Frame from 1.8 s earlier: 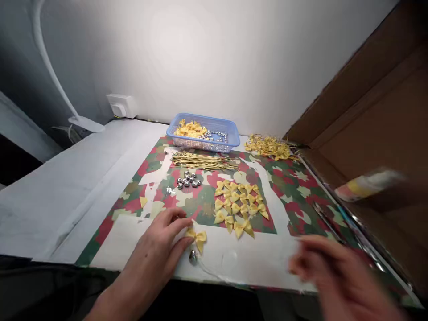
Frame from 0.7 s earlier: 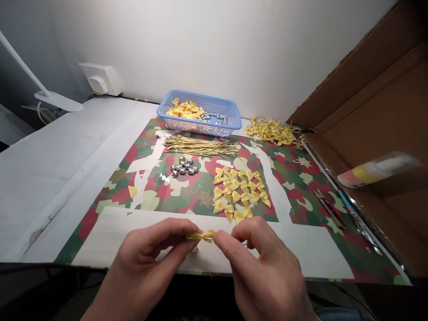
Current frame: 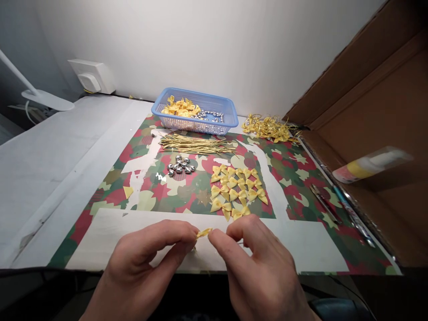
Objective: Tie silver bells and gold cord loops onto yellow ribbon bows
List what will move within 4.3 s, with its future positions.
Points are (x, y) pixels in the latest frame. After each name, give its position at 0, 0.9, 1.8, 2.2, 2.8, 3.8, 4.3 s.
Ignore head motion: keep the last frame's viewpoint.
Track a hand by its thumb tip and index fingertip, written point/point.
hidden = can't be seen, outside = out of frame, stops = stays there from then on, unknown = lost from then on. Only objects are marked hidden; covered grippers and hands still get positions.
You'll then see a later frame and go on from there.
yellow ribbon bow: (202, 234) (203, 232) (203, 232) (203, 234) (203, 237) (204, 237) (205, 243)
left hand: (186, 240)/(199, 236) (179, 243)/(199, 248) (180, 245)/(199, 246) (187, 237)/(196, 238) (189, 240)/(198, 239) (184, 242)/(200, 237) (188, 246)/(201, 241)
right hand: (233, 236)/(218, 249) (229, 247)/(214, 251) (226, 249)/(209, 246) (224, 247)/(214, 257) (226, 246)/(215, 251) stops

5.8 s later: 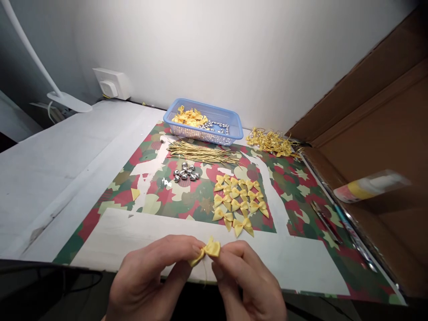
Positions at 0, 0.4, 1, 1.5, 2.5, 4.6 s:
yellow ribbon bow: (205, 251) (207, 252) (208, 254) (210, 262) hidden (192, 234)
needle with thread: hidden (209, 260) hidden hidden hidden (318, 139)
left hand: (189, 255)/(204, 253) (191, 257)/(209, 254) (192, 257)/(207, 254) (200, 257)/(216, 272) (198, 247)/(220, 257) (193, 227)/(189, 227)
right hand: (219, 259)/(207, 265) (219, 260)/(216, 259) (213, 258)/(220, 248) (210, 248)/(214, 259) (210, 232)/(213, 249) (320, 128)/(318, 128)

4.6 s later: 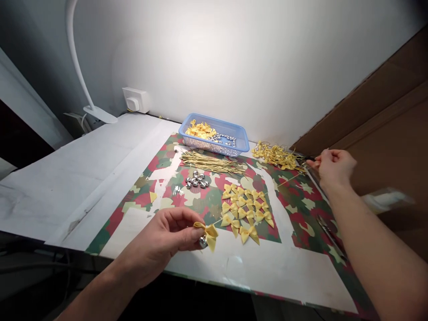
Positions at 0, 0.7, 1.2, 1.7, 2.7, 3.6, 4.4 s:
yellow ribbon bow: (207, 233) (214, 238) (216, 239) (215, 243) (215, 246) (214, 249) (215, 234)
silver bell: (203, 242) (215, 248) (212, 243) (212, 245) (210, 249) (210, 254) (212, 240)
needle with thread: (321, 155) hidden hidden hidden (227, 234) (224, 237) hidden
left hand: (208, 227)/(204, 227) (218, 235)/(217, 238) (216, 242)/(218, 220) (221, 245)/(222, 231) (221, 254)/(223, 239) (217, 259)/(219, 251) (205, 246)/(206, 214)
right hand: (322, 144)/(320, 145) (218, 236)/(218, 247) (223, 232)/(228, 253) (225, 236)/(224, 252) (226, 235)/(223, 245) (229, 236)/(225, 247) (226, 234)/(225, 251)

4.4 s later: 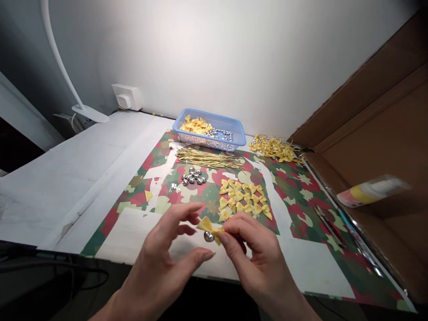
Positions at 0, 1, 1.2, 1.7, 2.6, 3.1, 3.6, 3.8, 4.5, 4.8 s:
yellow ribbon bow: (211, 230) (220, 247) (224, 246) (224, 245) (225, 240) (214, 228) (211, 226) (210, 222) stops
silver bell: (209, 236) (220, 255) (224, 257) (220, 254) (222, 248) (212, 236) (206, 231) stops
needle with thread: hidden hidden hidden (236, 236) hidden hidden (222, 219) (230, 211) (246, 200) (244, 201)
left hand: (202, 242)/(201, 211) (227, 249)/(228, 251) (227, 238)/(229, 257) (222, 237)/(219, 227) (225, 240)/(225, 239) (211, 227)/(216, 229) (203, 222)/(210, 230) (202, 214)/(208, 221) (210, 166)/(210, 159) unknown
right hand: (223, 229)/(222, 246) (230, 240)/(232, 261) (233, 238)/(236, 261) (241, 233)/(236, 248) (233, 232)/(233, 251) (225, 225)/(222, 241) (231, 219)/(221, 218) (239, 214)/(229, 206) (256, 207)/(248, 202) (253, 208)/(245, 203)

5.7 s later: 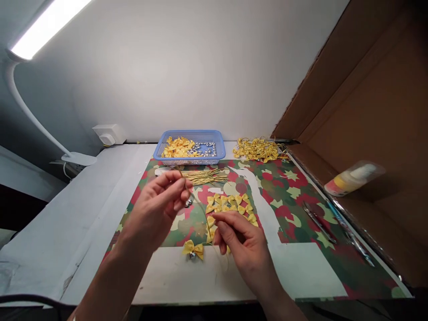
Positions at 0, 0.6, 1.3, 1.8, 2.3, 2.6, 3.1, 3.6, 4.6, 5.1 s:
gold cord: (199, 203) (188, 263) (193, 269) (194, 265) (196, 270) (194, 271) (194, 276) (201, 265) (194, 282) (194, 281)
needle with thread: (214, 218) (207, 234) (199, 256) hidden hidden hidden hidden (196, 259) (194, 268) (193, 267)
left hand: (186, 179)/(185, 181) (184, 233)/(181, 230) (176, 257)/(187, 254) (179, 261)/(190, 254) (179, 267)/(191, 266) (173, 277)/(187, 269) (173, 276)/(190, 267) (186, 259)/(194, 266) (191, 265)/(199, 272) (189, 266)/(197, 275)
right hand: (219, 222)/(208, 217) (198, 270)/(182, 281) (200, 261)/(205, 285) (202, 262)/(214, 286) (202, 262)/(213, 285) (201, 269)/(212, 293) (199, 275)/(209, 297) (205, 264)/(196, 256) (202, 259)/(200, 278) (201, 260)/(198, 280)

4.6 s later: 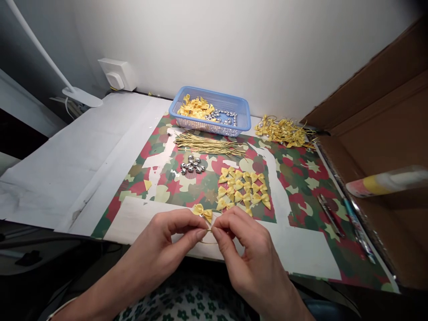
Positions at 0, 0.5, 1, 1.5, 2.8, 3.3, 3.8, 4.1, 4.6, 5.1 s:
yellow ribbon bow: (203, 212) (203, 212) (204, 212) (205, 212) (208, 217) (208, 216) (209, 215) (207, 217) (208, 219) (209, 220)
gold cord: (209, 242) (207, 240) (193, 215) hidden (205, 234) (206, 243) (205, 242) (204, 238) stops
needle with thread: (209, 229) (207, 228) hidden hidden (213, 225) (235, 217) (214, 232) (214, 227) stops
left hand: (206, 226)/(214, 234) (203, 227)/(210, 236) (196, 210)/(201, 219) (199, 213)/(201, 223) (202, 216)/(205, 224) (204, 218)/(207, 228) (205, 221)/(209, 228) (205, 219)/(208, 227) (204, 221)/(207, 230) (204, 222)/(209, 227)
right hand: (219, 224)/(216, 240) (216, 224)/(211, 240) (218, 210)/(209, 215) (215, 212)/(210, 219) (229, 237)/(215, 227) (247, 227)/(235, 225) (232, 241)/(220, 246) (230, 237)/(220, 245) (229, 237)/(220, 249) (229, 239)/(222, 255)

